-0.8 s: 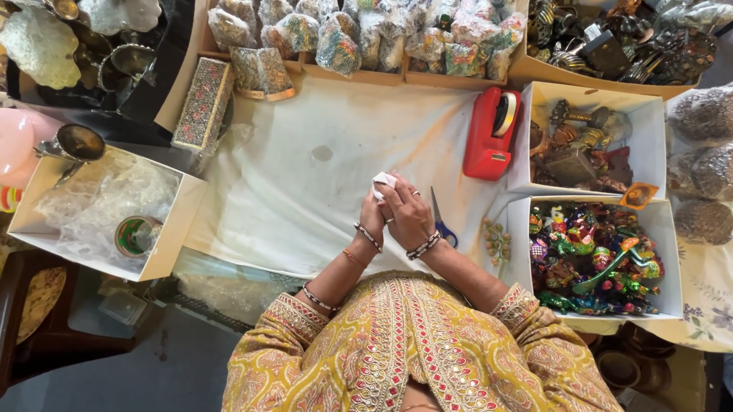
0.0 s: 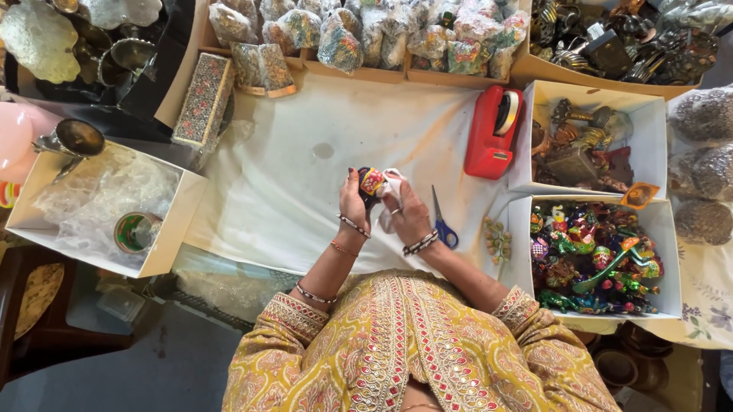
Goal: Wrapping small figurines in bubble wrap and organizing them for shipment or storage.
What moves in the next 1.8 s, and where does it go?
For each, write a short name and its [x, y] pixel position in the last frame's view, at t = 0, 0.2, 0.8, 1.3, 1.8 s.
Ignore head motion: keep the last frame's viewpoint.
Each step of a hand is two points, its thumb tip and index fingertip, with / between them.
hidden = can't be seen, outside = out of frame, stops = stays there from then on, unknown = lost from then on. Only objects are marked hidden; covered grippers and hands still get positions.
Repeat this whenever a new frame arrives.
colorful painted figurine: [370, 185] [379, 189] [382, 193] [384, 196] [408, 184]
small white cloth: [392, 187] [402, 181] [392, 179] [411, 193] hidden
left hand: [349, 169]/[367, 171] [368, 172]/[373, 179] [376, 181]/[391, 184] [363, 176]/[385, 182] [390, 188]/[404, 179]
right hand: [385, 193]/[391, 175] [403, 180]/[406, 177] [384, 191]/[387, 182] [421, 168]/[405, 179] [397, 198]/[397, 184]

